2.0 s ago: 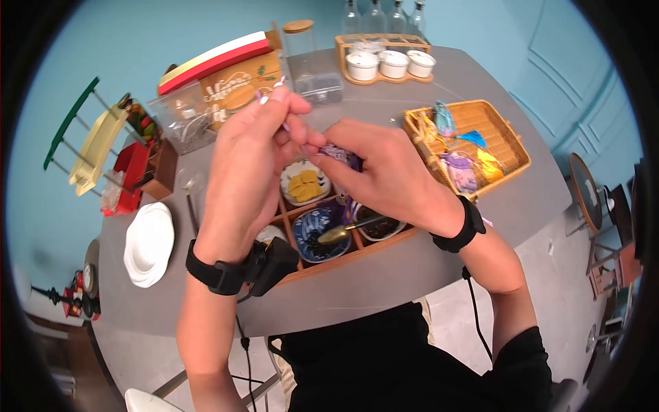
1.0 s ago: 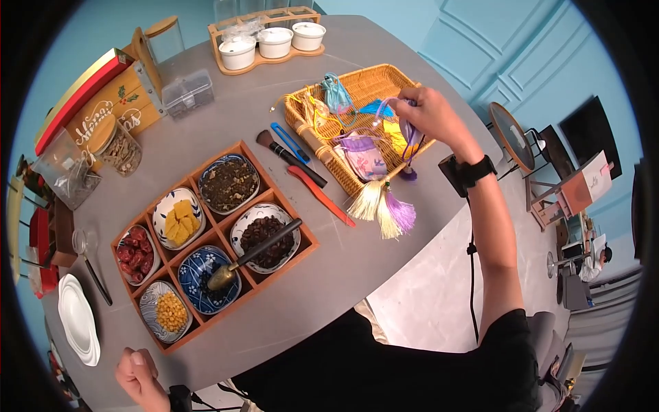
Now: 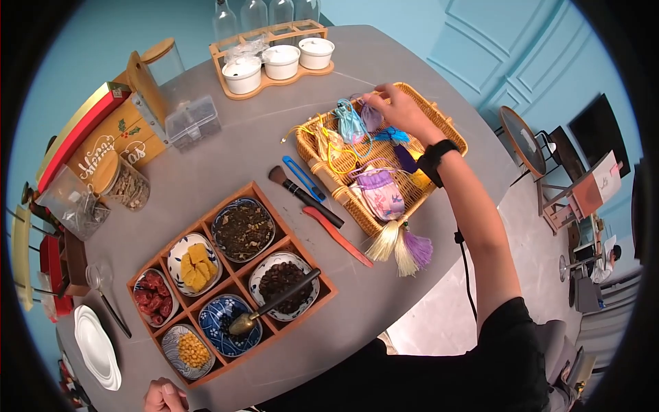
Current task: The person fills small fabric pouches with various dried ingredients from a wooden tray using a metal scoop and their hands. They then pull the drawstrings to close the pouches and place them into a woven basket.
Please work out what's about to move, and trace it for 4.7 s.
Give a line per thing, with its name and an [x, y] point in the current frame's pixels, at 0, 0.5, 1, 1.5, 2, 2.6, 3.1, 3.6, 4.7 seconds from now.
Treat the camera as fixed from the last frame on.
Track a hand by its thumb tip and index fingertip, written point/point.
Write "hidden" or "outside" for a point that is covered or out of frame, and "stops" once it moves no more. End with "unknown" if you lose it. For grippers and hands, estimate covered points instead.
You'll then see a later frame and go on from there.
pink floral pouch with purple top: [380, 195] [382, 195] [381, 197] [382, 190] [409, 177] [409, 172] [402, 164] [95, 297] [147, 331]
left hand: [164, 379]/[179, 395] [166, 396]/[182, 409] outside outside [174, 411]/outside [143, 366]/[151, 374] [93, 365]/[98, 366] [145, 345]/[127, 268] [186, 361]/[177, 313]
right hand: [368, 98]/[377, 96] [380, 187]/[373, 171] [384, 199]/[380, 176] [380, 180]/[381, 173] [409, 144]/[411, 145] [416, 152]/[413, 147] [417, 125]/[409, 120] [76, 272]/[77, 266] [170, 355]/[169, 347]

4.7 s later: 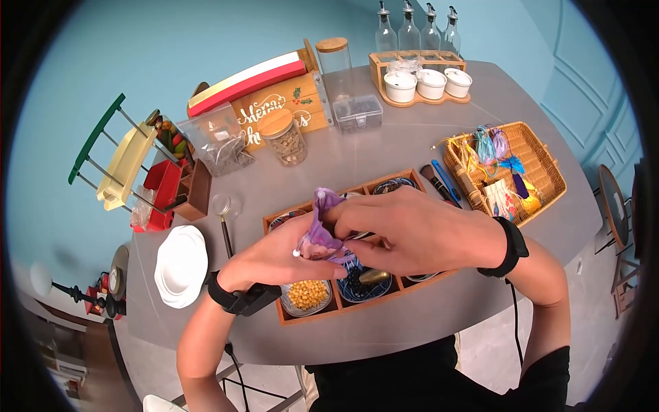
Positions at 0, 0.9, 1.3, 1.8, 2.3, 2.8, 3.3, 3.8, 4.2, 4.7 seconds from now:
pink floral pouch with purple top: [323, 232] [326, 243] [329, 238] [350, 252] [351, 234] [358, 217] [385, 209] [391, 206] [371, 206] [377, 207]
brass scoop with black handle: [376, 276] [399, 262] [400, 259] [379, 236] [421, 202] [430, 177] [431, 195] [435, 196] [440, 192] [452, 189]
left hand: [344, 269]/[353, 229] [338, 280]/[336, 228] [340, 266]/[336, 222] [361, 280]/[360, 237] [364, 264]/[356, 220] [370, 246]/[363, 211] [396, 232]/[392, 208] [402, 232]/[401, 205] [379, 234]/[382, 198] [387, 233]/[376, 188]
right hand: [356, 244]/[357, 239] [440, 249]/[430, 235] [435, 260]/[432, 245] [412, 242]/[405, 228] [457, 217]/[454, 203] [459, 189]/[457, 179] [452, 206]/[452, 197] [451, 203]/[451, 193] [463, 199]/[461, 194] [488, 192]/[481, 184]

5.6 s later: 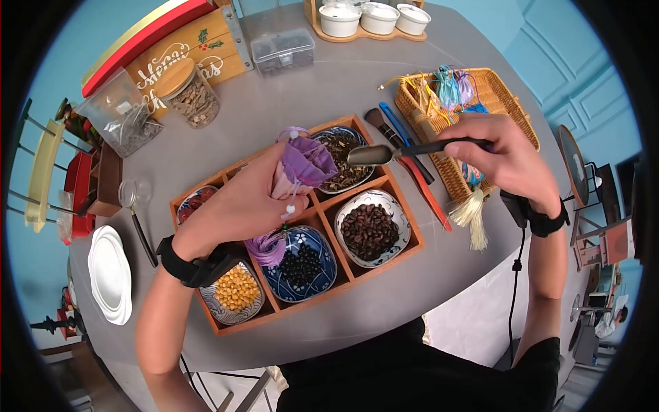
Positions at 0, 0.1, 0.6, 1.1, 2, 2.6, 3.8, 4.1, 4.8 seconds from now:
pink floral pouch with purple top: [302, 167] [300, 166] [300, 168] [302, 168] [314, 164] [310, 168] [302, 155] [304, 162] [331, 170]
brass scoop with black handle: [410, 151] [400, 165] [390, 156] [418, 143] [399, 160] [425, 145] [395, 129] [397, 136] [394, 157]
left hand: [306, 202]/[310, 166] [303, 202]/[310, 167] [305, 202]/[310, 166] [310, 207]/[311, 167] [323, 208]/[326, 175] [325, 205]/[314, 152] [309, 188]/[311, 162] [309, 199]/[315, 172] [335, 205]/[338, 174]
right hand: [451, 149]/[445, 144] [438, 157]/[434, 154] [421, 137]/[452, 157] [449, 135]/[446, 131] [419, 163]/[417, 157] [462, 150]/[458, 143] [436, 142]/[425, 124] [430, 155]/[421, 137] [416, 162]/[413, 158]

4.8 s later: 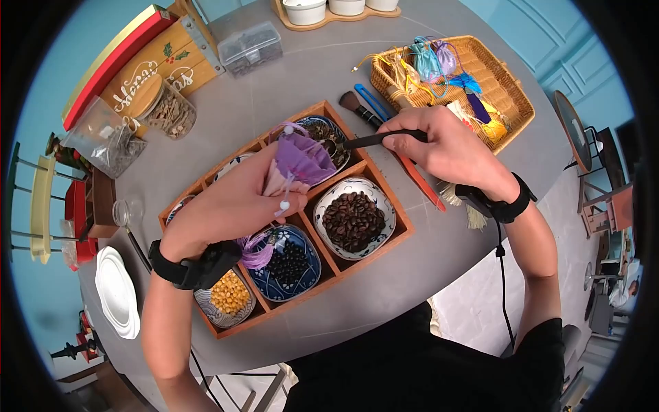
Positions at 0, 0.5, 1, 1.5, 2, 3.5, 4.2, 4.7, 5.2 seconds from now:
pink floral pouch with purple top: [297, 165] [279, 169] [289, 167] [278, 165] [183, 162] [191, 156] [192, 213] [192, 228] [195, 240]
brass scoop with black handle: [362, 141] [374, 134] [360, 139] [343, 154] [344, 239] [312, 390] hidden hidden hidden
left hand: [304, 201]/[307, 167] [296, 213]/[294, 166] [309, 212]/[298, 155] [298, 207]/[295, 163] [210, 200]/[215, 143] [194, 169]/[233, 136] [193, 221]/[232, 204] [191, 248]/[229, 215] [197, 267]/[236, 233]
right hand: [391, 143]/[389, 138] [411, 135]/[406, 131] [399, 140]/[380, 118] [445, 141]/[411, 107] [403, 230]/[387, 215] [345, 343]/[327, 323] [387, 368]/[372, 362] [390, 288]/[383, 273] [378, 288]/[374, 271]

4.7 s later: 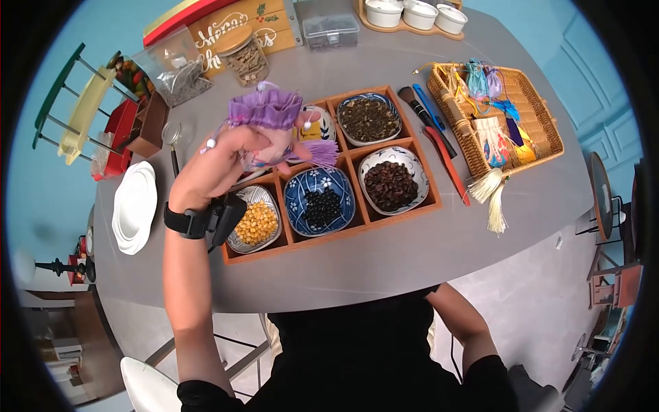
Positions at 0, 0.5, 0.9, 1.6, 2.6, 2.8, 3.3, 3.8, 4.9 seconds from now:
pink floral pouch with purple top: [266, 126] [267, 135] [259, 133] [245, 149] [201, 95] [192, 71] [218, 52] [247, 43] [339, 47]
brass scoop with black handle: hidden hidden hidden hidden [447, 293] [464, 288] [329, 183] [360, 185] [360, 185]
left hand: [259, 139]/[299, 129] [259, 155]/[299, 145] [258, 149]/[295, 146] [244, 167]/[291, 140] [194, 90]/[252, 62] [179, 38]/[247, 28] [225, 21]/[268, 35] [253, 22]/[300, 31] [332, 20]/[350, 44]
right hand: [401, 276]/[398, 260] [391, 270]/[391, 255] [391, 275]/[393, 261] [398, 272]/[397, 261] [454, 301]/[447, 291] [483, 292]/[468, 271] [347, 185]/[339, 176] [368, 83]/[364, 73] [387, 52]/[397, 75]

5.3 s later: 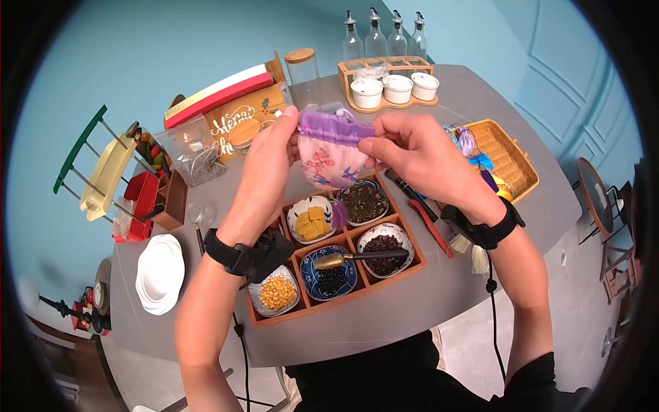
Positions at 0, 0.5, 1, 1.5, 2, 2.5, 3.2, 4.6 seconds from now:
pink floral pouch with purple top: [332, 149] [307, 160] [299, 186] [329, 133] [521, 134] [478, 133] stops
cream patterned pouch: [468, 196] [468, 196] [468, 196] [468, 196] [468, 196] [468, 196] [471, 205] [319, 231]
left hand: [294, 109]/[322, 124] [234, 117]/[268, 120] [324, 118]/[322, 151] [277, 62]/[295, 91] [271, 157]/[276, 168] [305, 244]/[289, 245] [310, 246]/[316, 229] [332, 278]/[340, 233]
right hand: [366, 143]/[370, 156] [384, 159]/[358, 140] [324, 106]/[315, 91] [329, 151]/[335, 143] [517, 121]/[517, 130] [474, 128]/[477, 130] [475, 195]/[476, 190] [346, 254]/[353, 253]

